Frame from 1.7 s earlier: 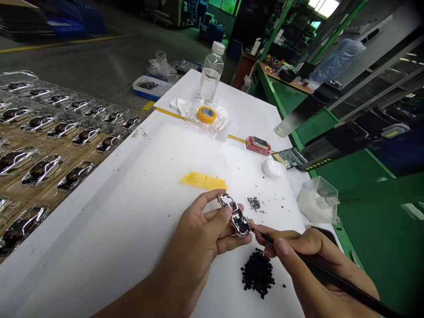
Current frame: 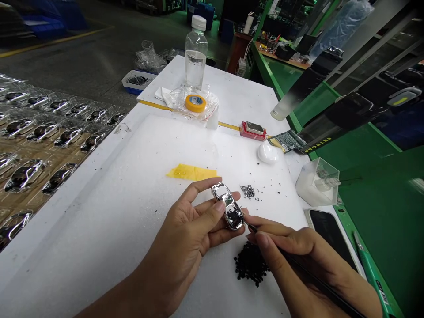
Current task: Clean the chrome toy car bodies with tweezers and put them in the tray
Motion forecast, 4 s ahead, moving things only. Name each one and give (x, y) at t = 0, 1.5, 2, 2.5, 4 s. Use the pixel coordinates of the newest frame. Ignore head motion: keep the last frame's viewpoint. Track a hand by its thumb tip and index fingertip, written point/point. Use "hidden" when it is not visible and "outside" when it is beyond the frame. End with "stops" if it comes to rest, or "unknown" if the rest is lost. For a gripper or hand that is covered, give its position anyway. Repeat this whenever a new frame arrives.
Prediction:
chrome toy car body: (228, 206) (233, 208) (234, 211) (225, 208) (241, 237)
black tweezers: (308, 275) hidden (370, 194) (390, 187) outside
thin metal needle applicator: (331, 184) (331, 184) (344, 184) (355, 185) (321, 226)
left hand: (227, 196)/(220, 180) (226, 195)/(224, 182) (226, 197)/(234, 187) (228, 200)/(233, 187) (252, 213)/(246, 237)

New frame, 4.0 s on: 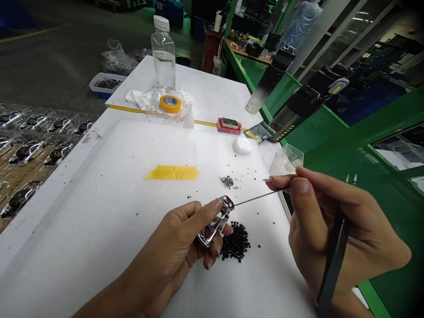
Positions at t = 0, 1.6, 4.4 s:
chrome toy car body: (217, 222) (245, 233) (199, 209)
black tweezers: (338, 247) hidden (280, 195)
thin metal needle applicator: (262, 196) (304, 159) (304, 159)
left hand: (224, 199)/(222, 221) (232, 209)/(244, 221) (220, 190)/(209, 186)

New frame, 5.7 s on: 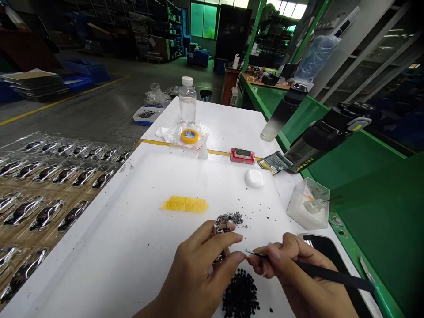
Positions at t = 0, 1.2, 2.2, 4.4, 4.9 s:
chrome toy car body: (222, 237) (225, 246) (223, 242) hidden hidden
black tweezers: (311, 269) (299, 270) (307, 276) (207, 204) (206, 194)
left hand: (234, 250)/(244, 239) (244, 269)/(255, 266) (244, 265)/(251, 262) unknown
right hand: (269, 247)/(276, 270) (271, 259)/(285, 283) (273, 259)/(286, 282) (177, 201)/(190, 213) (181, 192)/(197, 205)

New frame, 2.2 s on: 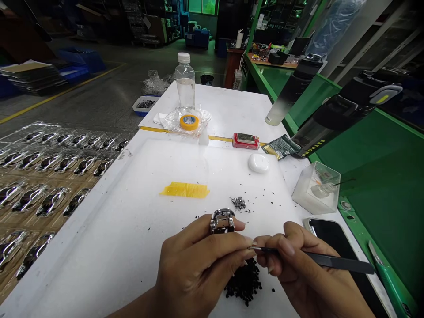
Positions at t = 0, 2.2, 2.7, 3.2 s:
chrome toy car body: (223, 224) hidden hidden (234, 246)
black tweezers: (315, 259) (206, 188) (204, 176) (318, 268)
right hand: (277, 241)/(291, 264) (175, 185)/(189, 198) (178, 176)/(195, 189) (263, 239)/(282, 260)

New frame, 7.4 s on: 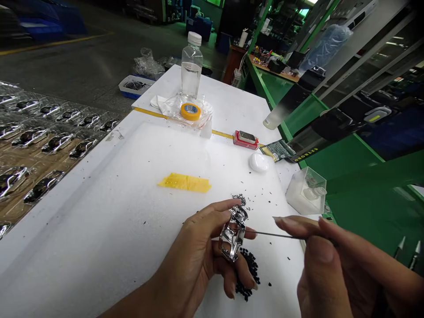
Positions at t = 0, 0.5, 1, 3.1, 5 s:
chrome toy car body: (234, 233) (233, 233) (239, 224) hidden (243, 232)
left hand: (227, 208)/(239, 202) (228, 208)/(241, 202) (242, 205)/(248, 221) unknown

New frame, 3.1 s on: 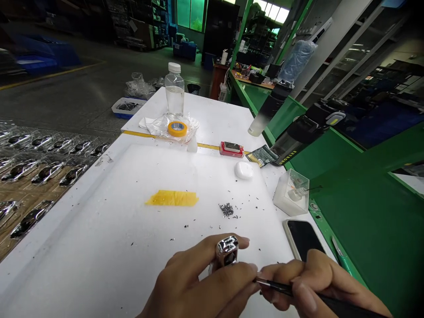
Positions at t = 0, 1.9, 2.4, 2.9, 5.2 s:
chrome toy car body: hidden (224, 242) (223, 241) (227, 278) (213, 225)

